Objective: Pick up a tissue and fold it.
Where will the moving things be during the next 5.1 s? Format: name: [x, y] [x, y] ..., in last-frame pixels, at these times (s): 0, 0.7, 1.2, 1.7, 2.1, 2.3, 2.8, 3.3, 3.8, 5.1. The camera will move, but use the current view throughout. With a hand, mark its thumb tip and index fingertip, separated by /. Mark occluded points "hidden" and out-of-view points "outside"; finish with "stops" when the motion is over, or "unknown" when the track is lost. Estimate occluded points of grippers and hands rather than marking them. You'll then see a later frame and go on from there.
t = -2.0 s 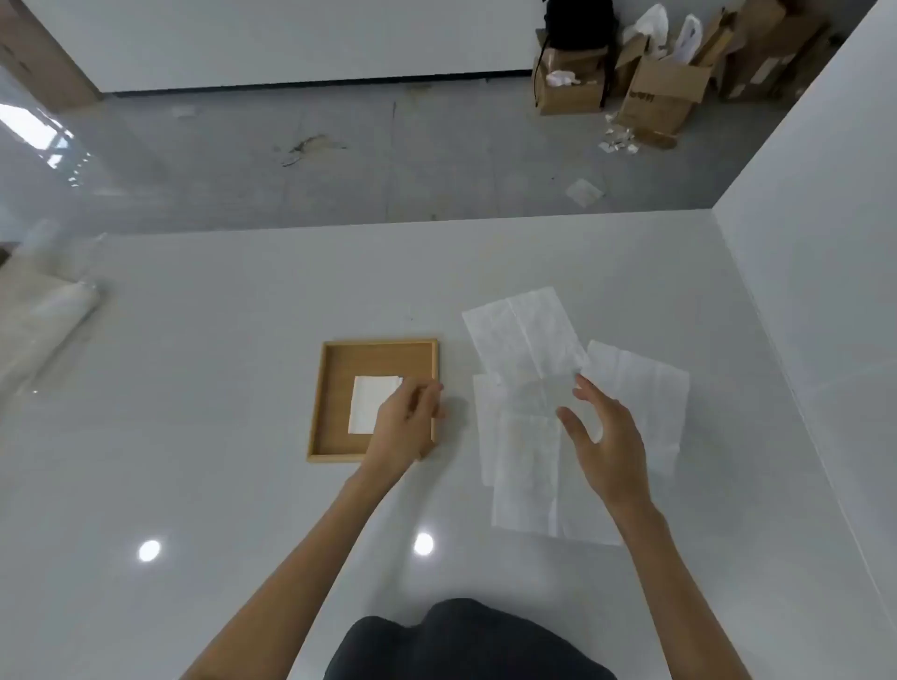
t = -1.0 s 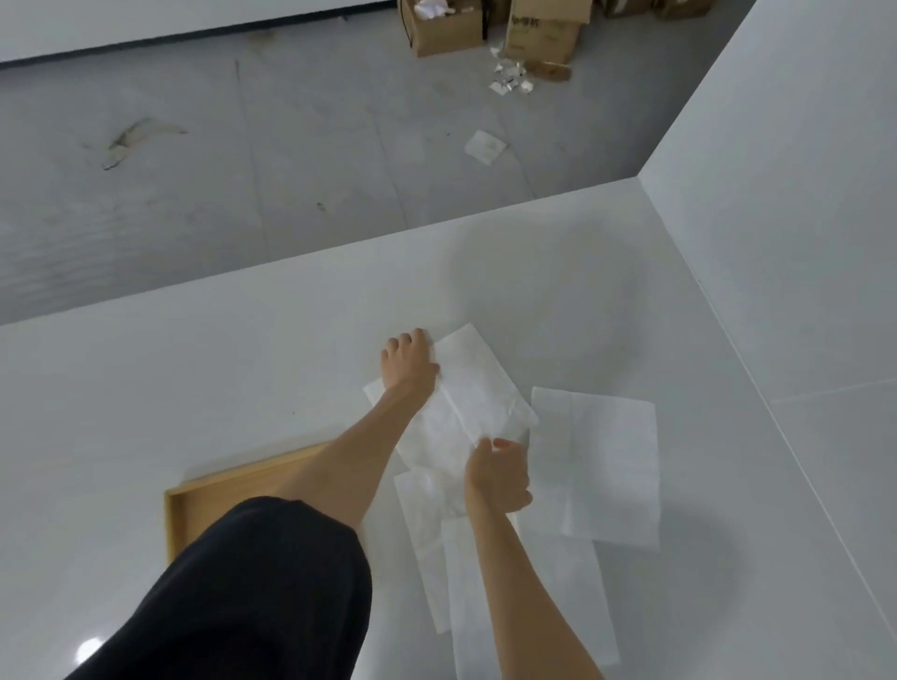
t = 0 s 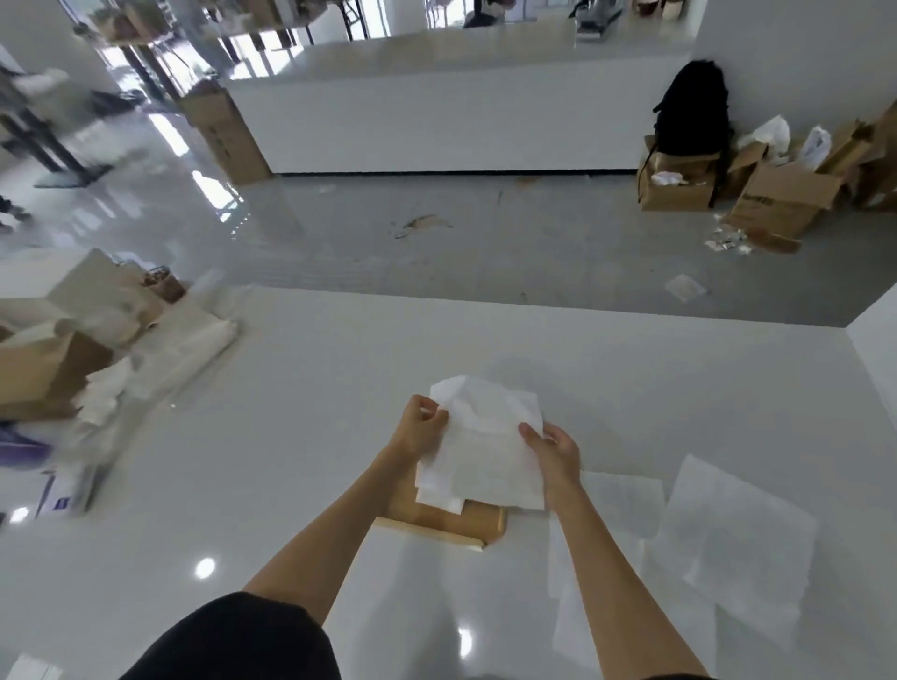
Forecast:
white tissue: [481, 444] [443, 357] [425, 283] [443, 320] [446, 332] [449, 358] [454, 302] [428, 337] [435, 360] [424, 336]
left hand: [444, 411]/[436, 415] [385, 348]/[381, 304] [349, 291]/[337, 221] [358, 270]/[362, 264] [370, 286]/[376, 271] [394, 306]/[409, 257] [426, 295]/[447, 281] [405, 314]/[426, 298] [396, 316]/[416, 302] [404, 324]/[412, 289]
right hand: [521, 426]/[533, 425] [517, 357]/[527, 314] [537, 288]/[512, 284] [565, 286]/[547, 281] [544, 294]/[539, 285] [471, 282]/[461, 222] [512, 209]/[532, 197] [467, 310]/[463, 315] [483, 317]/[477, 303] [476, 312]/[464, 289]

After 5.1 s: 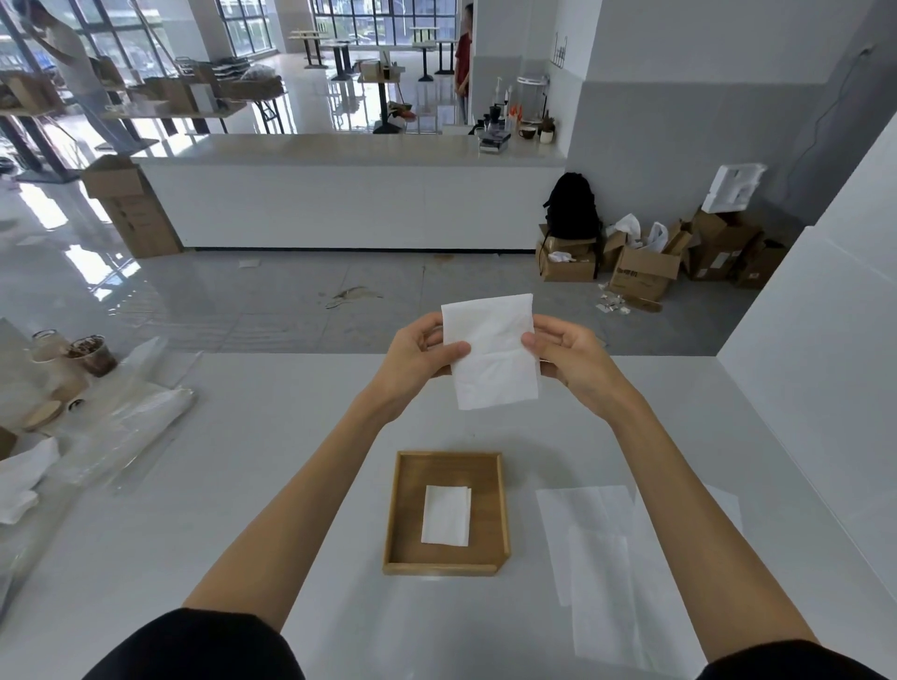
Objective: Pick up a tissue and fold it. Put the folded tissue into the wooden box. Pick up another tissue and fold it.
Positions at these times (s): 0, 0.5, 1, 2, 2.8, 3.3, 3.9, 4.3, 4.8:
white tissue: [492, 352] [492, 350] [506, 351] [456, 410] [444, 508] stops
white tissue: [723, 516] [723, 516] [723, 516] [723, 516] [723, 516] [723, 516] [723, 516] [723, 516] [783, 440]
left hand: [468, 346]/[468, 321] [458, 349]/[462, 329] [452, 322]/[468, 317] [446, 405]/[452, 409] [429, 512]/[429, 512] [429, 520]/[437, 488] [521, 543]/[536, 535] [640, 480]/[635, 486] [678, 495]/[671, 476]
right hand: [524, 333]/[512, 317] [513, 346]/[510, 319] [532, 332]/[519, 330] [473, 408]/[480, 382] [455, 512]/[448, 499] [460, 528]/[460, 494] [661, 592]/[658, 589] [737, 575]/[739, 584] [735, 575]/[740, 579]

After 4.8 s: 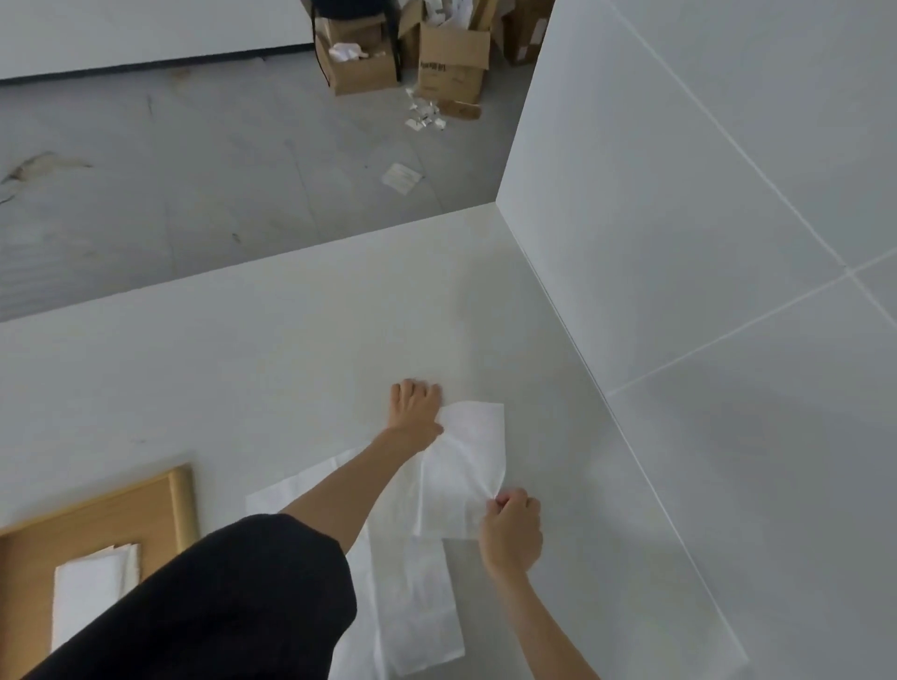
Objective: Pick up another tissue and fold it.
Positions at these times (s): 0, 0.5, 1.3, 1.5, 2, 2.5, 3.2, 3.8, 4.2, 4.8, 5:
white tissue: [461, 471] [429, 459] outside outside outside outside outside hidden hidden outside outside
left hand: [438, 426]/[433, 398] [404, 424]/[427, 412] outside/[20, 652] outside/[9, 661] outside outside unknown
right hand: [495, 506]/[501, 506] [484, 499]/[500, 448] outside outside outside outside unknown

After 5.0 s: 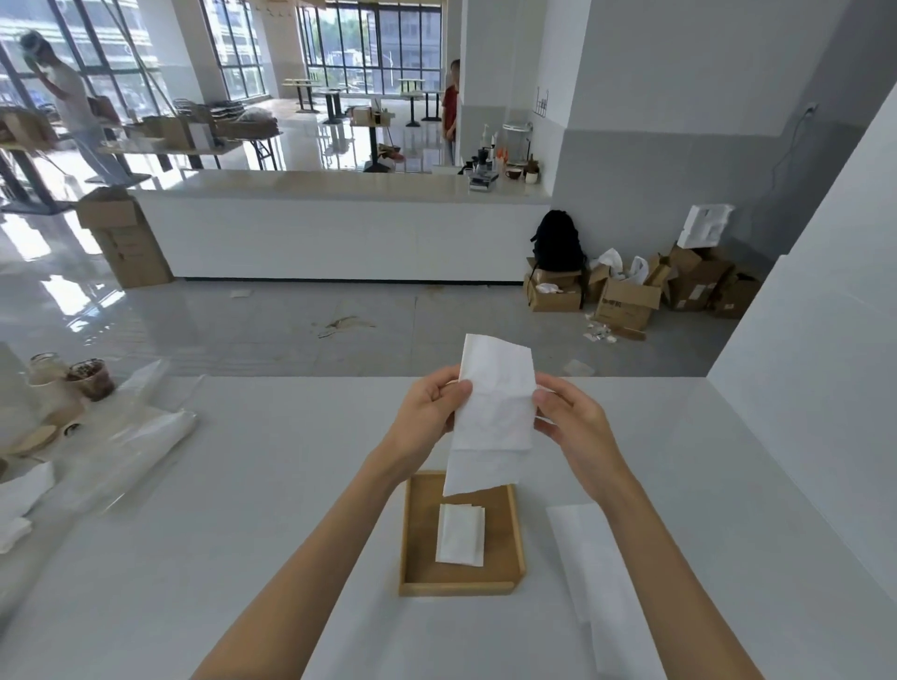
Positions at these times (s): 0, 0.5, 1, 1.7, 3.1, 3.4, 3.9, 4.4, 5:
white tissue: [492, 414] [494, 413] [505, 387] [512, 407] [509, 407] [506, 410] [508, 411] [517, 405] [499, 410]
left hand: [467, 381]/[483, 379] [456, 383]/[467, 371] [465, 384]/[476, 373] [450, 365]/[460, 360] [472, 398]/[477, 388] [477, 399]/[479, 387] [473, 408]/[482, 400] [462, 378]/[480, 384] [477, 411]/[479, 393]
right hand: [536, 390]/[529, 378] [530, 384]/[535, 353] [536, 382]/[552, 336] [555, 375]/[544, 373] [528, 378]/[527, 365] [524, 398]/[523, 375] [533, 407]/[525, 381] [552, 401]/[533, 398] [531, 395]/[528, 378]

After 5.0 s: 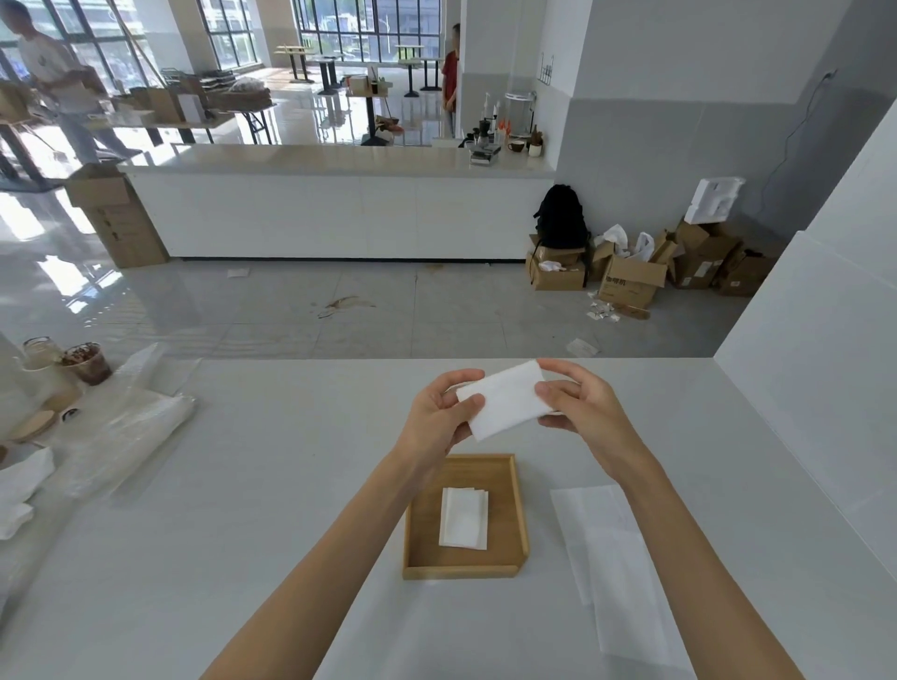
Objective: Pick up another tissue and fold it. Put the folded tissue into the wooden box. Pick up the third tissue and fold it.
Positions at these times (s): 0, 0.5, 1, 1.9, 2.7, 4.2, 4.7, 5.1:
white tissue: [505, 398] [483, 428] [474, 485] [464, 522] stops
white tissue: [634, 593] [634, 593] [634, 593] [634, 593] [634, 593] [709, 584] [706, 663] [719, 669]
left hand: [482, 400]/[483, 380] [470, 406]/[470, 400] [453, 480]/[449, 462] [452, 532]/[459, 499] [455, 529]/[441, 493] [657, 524]/[658, 530] [668, 595]/[652, 567] [673, 598]/[655, 579]
right hand: [538, 382]/[535, 365] [503, 398]/[505, 362] [494, 480]/[486, 449] [476, 530]/[470, 506] [475, 522]/[482, 492] [750, 640]/[742, 631] outside outside

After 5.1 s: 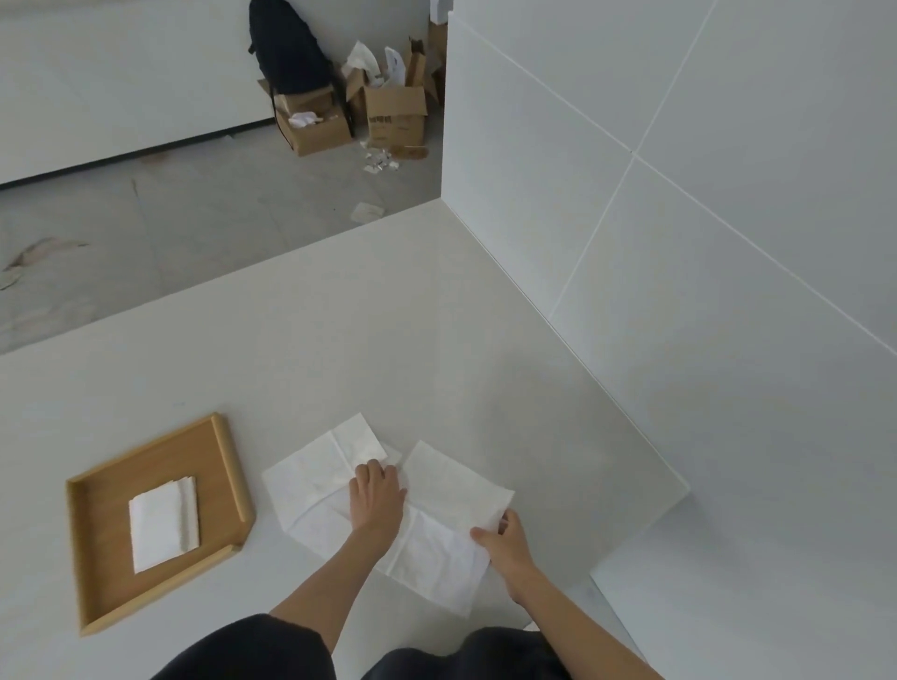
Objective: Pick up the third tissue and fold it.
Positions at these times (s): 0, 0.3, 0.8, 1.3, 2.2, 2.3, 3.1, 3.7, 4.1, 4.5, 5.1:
white tissue: [440, 527] [443, 529] [432, 460] [138, 379] outside outside outside outside outside outside outside
left hand: [401, 483]/[389, 470] [390, 492]/[392, 483] [371, 453]/[358, 421] outside outside outside outside outside outside outside outside
right hand: [475, 538]/[492, 519] [481, 539]/[493, 517] [481, 411]/[483, 380] [218, 327]/[178, 272] outside outside outside outside unknown

